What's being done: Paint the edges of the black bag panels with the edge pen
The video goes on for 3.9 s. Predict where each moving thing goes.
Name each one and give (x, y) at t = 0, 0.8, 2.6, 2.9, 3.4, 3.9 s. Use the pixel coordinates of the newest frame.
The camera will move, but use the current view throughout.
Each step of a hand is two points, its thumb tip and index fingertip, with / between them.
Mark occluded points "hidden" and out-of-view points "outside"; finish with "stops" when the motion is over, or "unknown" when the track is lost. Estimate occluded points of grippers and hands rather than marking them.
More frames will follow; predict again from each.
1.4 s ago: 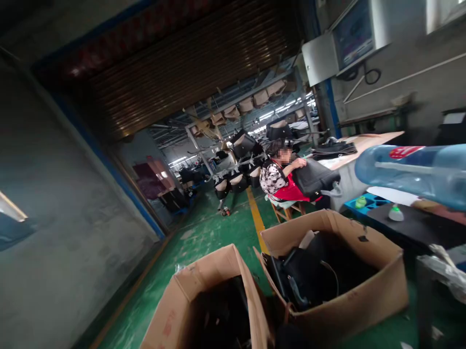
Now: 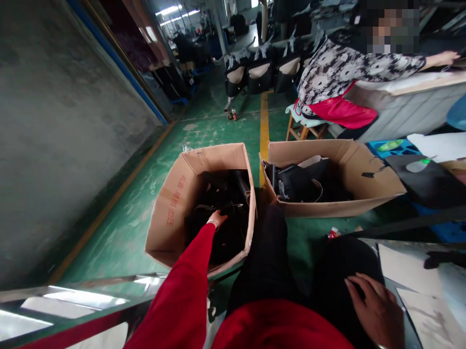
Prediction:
black bag with beige lining: hidden (218, 230) (260, 269) (241, 247) (277, 273) (330, 311)
left hand: (231, 217)/(227, 214) (226, 220)/(222, 214) (211, 256)/(206, 244) (222, 270)/(204, 248) unknown
right hand: (348, 285)/(350, 280) (357, 287)/(360, 285) unknown

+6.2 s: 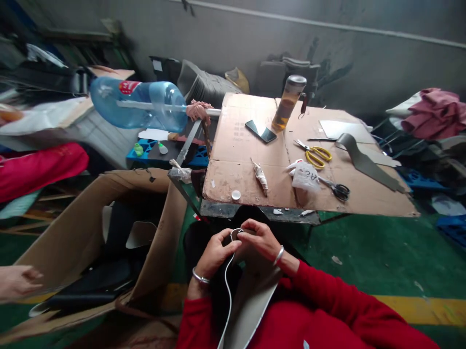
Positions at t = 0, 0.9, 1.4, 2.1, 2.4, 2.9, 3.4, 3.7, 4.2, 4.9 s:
black bag with beige lining: (242, 291) (250, 302) (236, 272) (237, 267) (241, 258) (244, 277) (250, 273) (250, 268) stops
white wrapped edge pen: (260, 176) (260, 176) (260, 176) (260, 179) (278, 181) (281, 178) (272, 177) (268, 180) (261, 183) (269, 182)
left hand: (242, 241)/(242, 236) (251, 246)/(249, 244) (224, 225)/(220, 227) (233, 230)/(228, 234) (232, 238)/(232, 236) (240, 230)/(240, 230) (245, 219)/(242, 220) (245, 216)/(241, 218) stops
right hand: (238, 234)/(242, 234) (250, 240)/(251, 242) (265, 206)/(263, 209) (264, 182)/(257, 179) (271, 181)/(268, 171) (273, 177)/(267, 181) (258, 179)/(256, 181) (256, 183)/(255, 187) (250, 187)/(250, 191) (257, 186)/(255, 195)

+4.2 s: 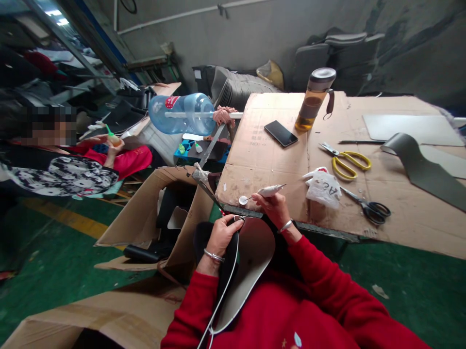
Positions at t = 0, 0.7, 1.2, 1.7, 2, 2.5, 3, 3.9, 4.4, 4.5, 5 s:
black bag with beige lining: (240, 269) (239, 271) (238, 275) (239, 274) (240, 276) (240, 278) (242, 278) (235, 279) (234, 273) stops
white wrapped edge pen: (268, 192) (273, 193) (266, 196) (265, 196) (263, 195) (278, 187) (283, 184) (269, 189) (269, 189) (270, 188) (278, 189)
left hand: (244, 222)/(244, 222) (242, 222)/(242, 221) (242, 225)/(242, 224) (243, 223)/(243, 223) (242, 224)/(243, 226) (240, 226)/(239, 228) (252, 234)/(251, 235) (240, 230)/(238, 225) (239, 222)/(237, 217) stops
right hand: (253, 196)/(256, 199) (257, 197)/(257, 204) (250, 204)/(252, 212) (250, 204)/(253, 212) (249, 204)/(252, 212) (262, 190)/(262, 201) (265, 186)/(266, 187) (255, 195)/(255, 196) (254, 194)/(256, 199) (255, 193)/(256, 198) (260, 193)/(259, 197)

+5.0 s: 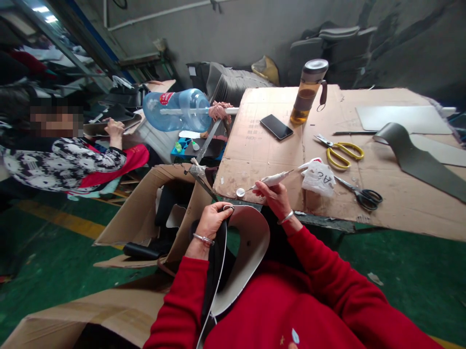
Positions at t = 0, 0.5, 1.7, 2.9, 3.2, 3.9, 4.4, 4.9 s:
black bag with beige lining: (232, 259) (233, 258) (232, 262) (174, 276) (160, 279) (162, 307) (170, 299) (163, 307)
white wrapped edge pen: (274, 179) (263, 185) (263, 200) (289, 189) (251, 224) (197, 303) (205, 292) (207, 291)
right hand: (256, 183)/(255, 188) (247, 193)/(248, 198) (247, 205)/(245, 204) (267, 181)/(270, 173) (232, 227)/(235, 210) (193, 305)/(183, 301) (205, 297)/(195, 296) (205, 291)/(196, 300)

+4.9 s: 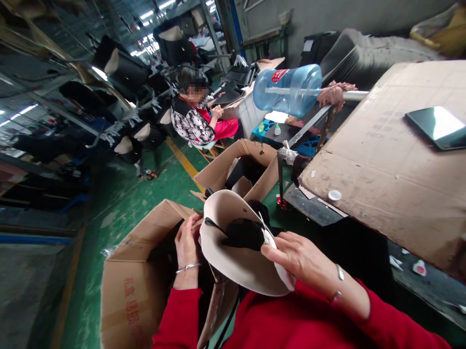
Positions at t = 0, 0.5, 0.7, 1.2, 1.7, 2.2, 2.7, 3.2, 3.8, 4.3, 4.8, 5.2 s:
black bag with beige lining: (242, 242) (247, 263) (242, 253) (248, 253) (241, 256) (251, 263) (255, 262) (263, 260) (265, 258) (269, 253) (283, 248) (290, 251)
white wrapped edge pen: (277, 257) (286, 228) (281, 204) (280, 213) (269, 219) (277, 210) (282, 202) (288, 199) (292, 199) (319, 205) (409, 189) (391, 188)
left hand: (192, 217)/(197, 215) (227, 225)/(233, 208) (227, 217)/(230, 195) (229, 225)/(223, 198) (249, 205)/(255, 190) (268, 216)/(271, 201) (269, 203)/(267, 201) (271, 209)/(273, 195) (279, 205)/(276, 199) (282, 202)/(280, 200) (301, 203)/(299, 202) (316, 206)/(312, 203)
right hand: (275, 256)/(266, 256) (281, 228)/(273, 224) (271, 209)/(270, 198) (271, 213)/(273, 207) (268, 214)/(262, 208) (266, 213)/(270, 201) (271, 202)/(276, 194) (274, 199)/(284, 190) (278, 198)/(288, 190) (301, 195)/(304, 184) (374, 185)/(374, 189) (362, 185)/(359, 192)

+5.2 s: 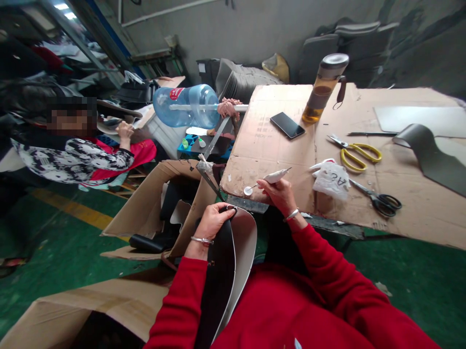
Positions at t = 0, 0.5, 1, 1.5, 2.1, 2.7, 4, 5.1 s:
black bag with beige lining: (228, 269) (227, 271) (226, 272) (226, 275) (227, 277) (226, 275) (219, 272) (218, 280)
white wrapped edge pen: (275, 176) (283, 177) (266, 191) (263, 192) (256, 189) (284, 184) (271, 189) (250, 195)
left hand: (237, 212)/(236, 209) (238, 213)/(236, 211) (238, 215)/(237, 213) (236, 216)/(236, 214) (235, 216)/(235, 219) (236, 217)/(236, 219) (227, 212)/(226, 210) (223, 216)/(223, 213)
right hand: (258, 181)/(262, 185) (266, 179)/(268, 181) (249, 198)/(252, 202) (246, 200)/(250, 203) (243, 196)/(248, 205) (266, 186)/(268, 188) (253, 193)/(253, 195) (234, 203)/(235, 207)

